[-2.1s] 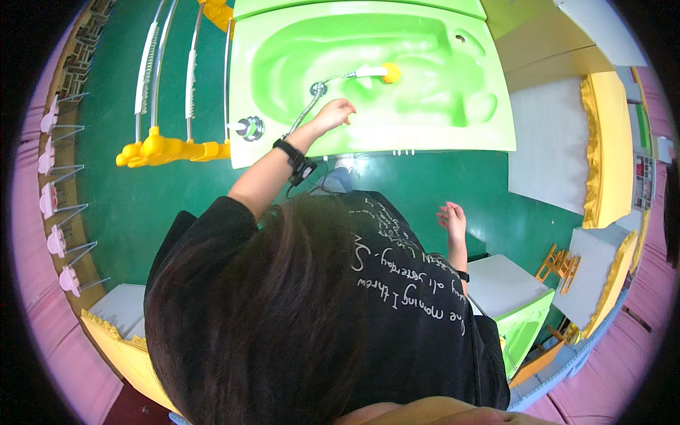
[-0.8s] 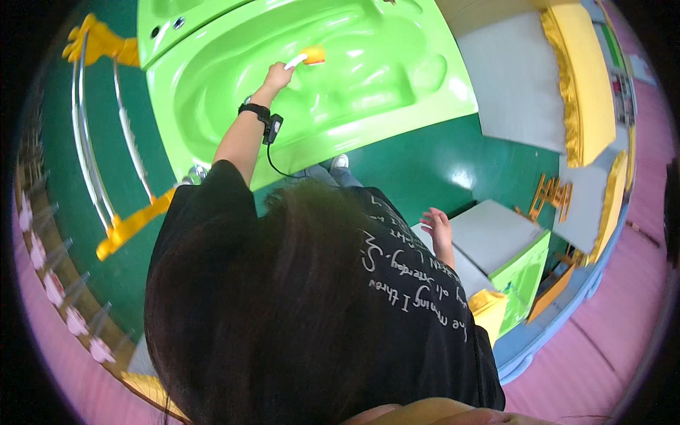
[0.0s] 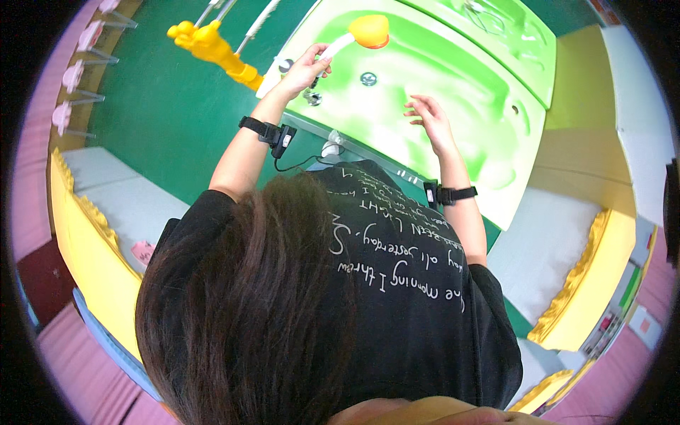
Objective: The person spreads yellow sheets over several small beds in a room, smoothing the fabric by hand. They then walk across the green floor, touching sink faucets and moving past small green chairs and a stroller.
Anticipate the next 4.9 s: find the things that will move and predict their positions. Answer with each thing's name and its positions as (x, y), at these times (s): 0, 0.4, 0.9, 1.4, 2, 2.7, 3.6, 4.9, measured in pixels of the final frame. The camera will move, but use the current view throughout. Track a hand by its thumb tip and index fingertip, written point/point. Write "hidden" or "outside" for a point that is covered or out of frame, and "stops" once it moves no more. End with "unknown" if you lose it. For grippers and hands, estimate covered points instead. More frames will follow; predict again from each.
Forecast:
yellow shower head with white handle: (360, 34) (342, 33) (342, 43) (348, 54) (346, 69) (349, 86) (346, 94) (330, 80)
left hand: (331, 57)/(334, 50) (318, 62)/(321, 49) (314, 72)/(327, 59) (318, 81)/(331, 75) (311, 95)/(319, 91) (301, 90)/(307, 89) (291, 88)/(297, 89) (345, 136)/(345, 137)
right hand: (417, 103)/(414, 97) (334, 41)/(364, 19) (323, 46)/(353, 22) (334, 58)/(364, 33) (332, 72)/(359, 52) (335, 88)/(361, 71) (330, 97)/(356, 80) (399, 254)/(398, 251)

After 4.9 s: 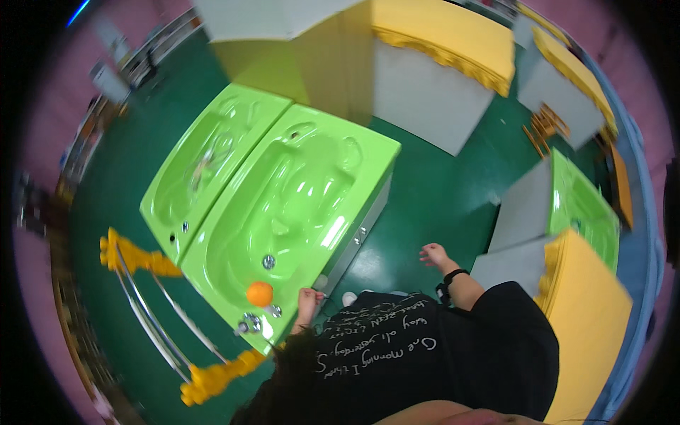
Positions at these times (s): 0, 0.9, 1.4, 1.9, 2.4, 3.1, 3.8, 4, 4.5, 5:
left hand: (312, 292)/(313, 291) (407, 192)/(409, 192) (440, 153)/(442, 153) (486, 127)/(487, 129) (524, 116)/(526, 118) (541, 103)/(541, 104) (561, 125)/(561, 127) (573, 134)/(573, 136) (583, 155)/(583, 157) (585, 156)/(584, 158)
right hand: (424, 248)/(423, 248) (487, 300)/(484, 300) (510, 242)/(507, 243) (538, 187)/(535, 188) (554, 155)/(551, 155) (561, 160)/(559, 161) (581, 207)/(581, 207) (571, 225)/(572, 226) (565, 236)/(558, 235) (565, 236)/(555, 235)

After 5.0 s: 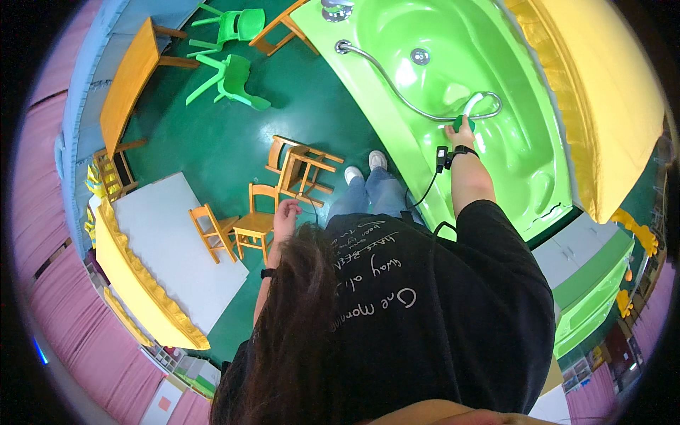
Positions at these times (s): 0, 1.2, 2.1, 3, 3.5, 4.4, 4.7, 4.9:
green shower head with white handle: (465, 117) (486, 240) (461, 124) (426, 72) (392, 32) (307, 28) (280, 48) (288, 54)
left hand: (293, 206)/(297, 202) (337, 138)/(343, 133) (344, 119)/(343, 95) (305, 143)/(304, 129) (288, 160)/(290, 150) (280, 199)/(281, 192) (284, 209)/(284, 203) (288, 224)/(288, 219)
right hand: (463, 116)/(466, 128) (500, 257)/(505, 226) (488, 147)/(476, 101) (433, 77)/(443, 60) (400, 40)/(395, 8) (318, 46)/(303, 46) (311, 63)/(295, 58) (315, 73)/(296, 62)

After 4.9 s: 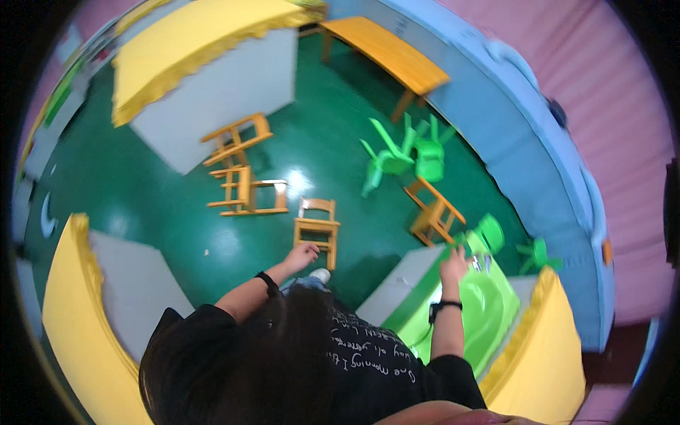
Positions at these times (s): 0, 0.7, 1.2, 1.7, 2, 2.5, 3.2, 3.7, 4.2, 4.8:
left hand: (313, 253)/(317, 252) (207, 274)/(211, 270) (149, 288)/(152, 284) (118, 240)/(120, 238) (105, 219)/(108, 218) (91, 193)/(92, 191) (88, 165)/(90, 163) (80, 172)/(81, 172) (77, 149)/(78, 150) (72, 136)/(73, 136)
right hand: (448, 262)/(453, 248) (307, 242)/(322, 223) (178, 200)/(177, 186) (152, 160)/(153, 155) (128, 150)/(128, 146) (92, 135)/(91, 133) (109, 100)/(109, 101) (94, 100)/(94, 101) (97, 87)/(97, 88) (93, 77)/(94, 78)

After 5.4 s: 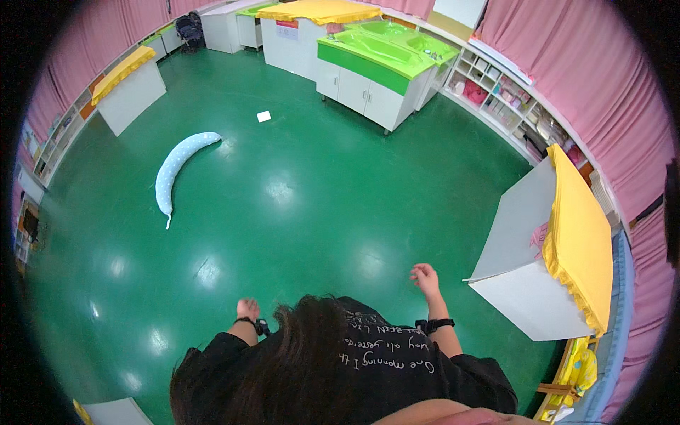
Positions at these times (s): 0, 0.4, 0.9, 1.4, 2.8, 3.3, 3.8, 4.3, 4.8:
orange shower head with white handle: hidden hidden hidden hidden (389, 85) (386, 79) (389, 76) (382, 56) (372, 38)
left hand: (244, 298)/(249, 297) (297, 209)/(299, 209) (285, 158)/(287, 159) (280, 106)/(281, 109) (321, 51)/(322, 53) (320, 54)/(320, 56) (320, 51)/(321, 53) (331, 43)/(333, 44) (337, 45)/(340, 44)
right hand: (416, 270)/(413, 268) (423, 209)/(422, 209) (381, 117)/(380, 119) (382, 80)/(380, 82) (388, 76)/(392, 80) (382, 73)/(388, 75) (386, 70)/(387, 71) (379, 51)/(378, 50) (369, 33)/(369, 33)

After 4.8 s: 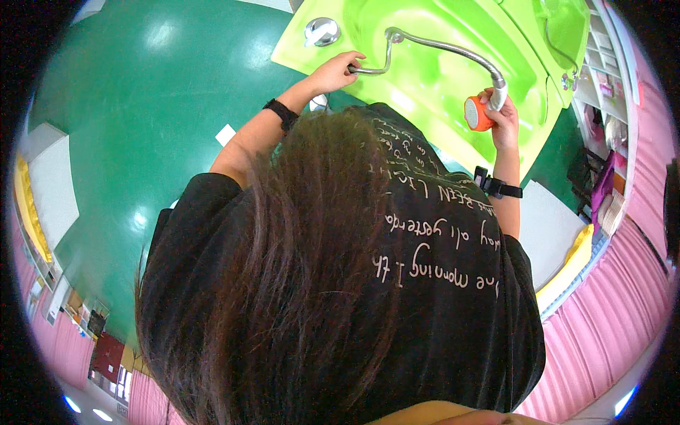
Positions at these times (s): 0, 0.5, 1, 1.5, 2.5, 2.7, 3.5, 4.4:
orange shower head with white handle: (484, 109) (513, 118) (476, 96) (439, 62) (400, 68) (399, 61) stops
left hand: (356, 76)/(363, 60) (344, 81)/(353, 69) (336, 79)/(343, 69) (330, 78)/(335, 69) (351, 104)/(354, 100) (371, 112)/(374, 109) (484, 196)/(485, 193) (529, 208)/(528, 207)
right hand: (487, 113)/(486, 91) (528, 122)/(533, 102) (473, 100)/(468, 79) (430, 66)/(411, 54) (400, 103)/(395, 96) (433, 134)/(429, 127) (479, 248)/(481, 245) (524, 257)/(525, 255)

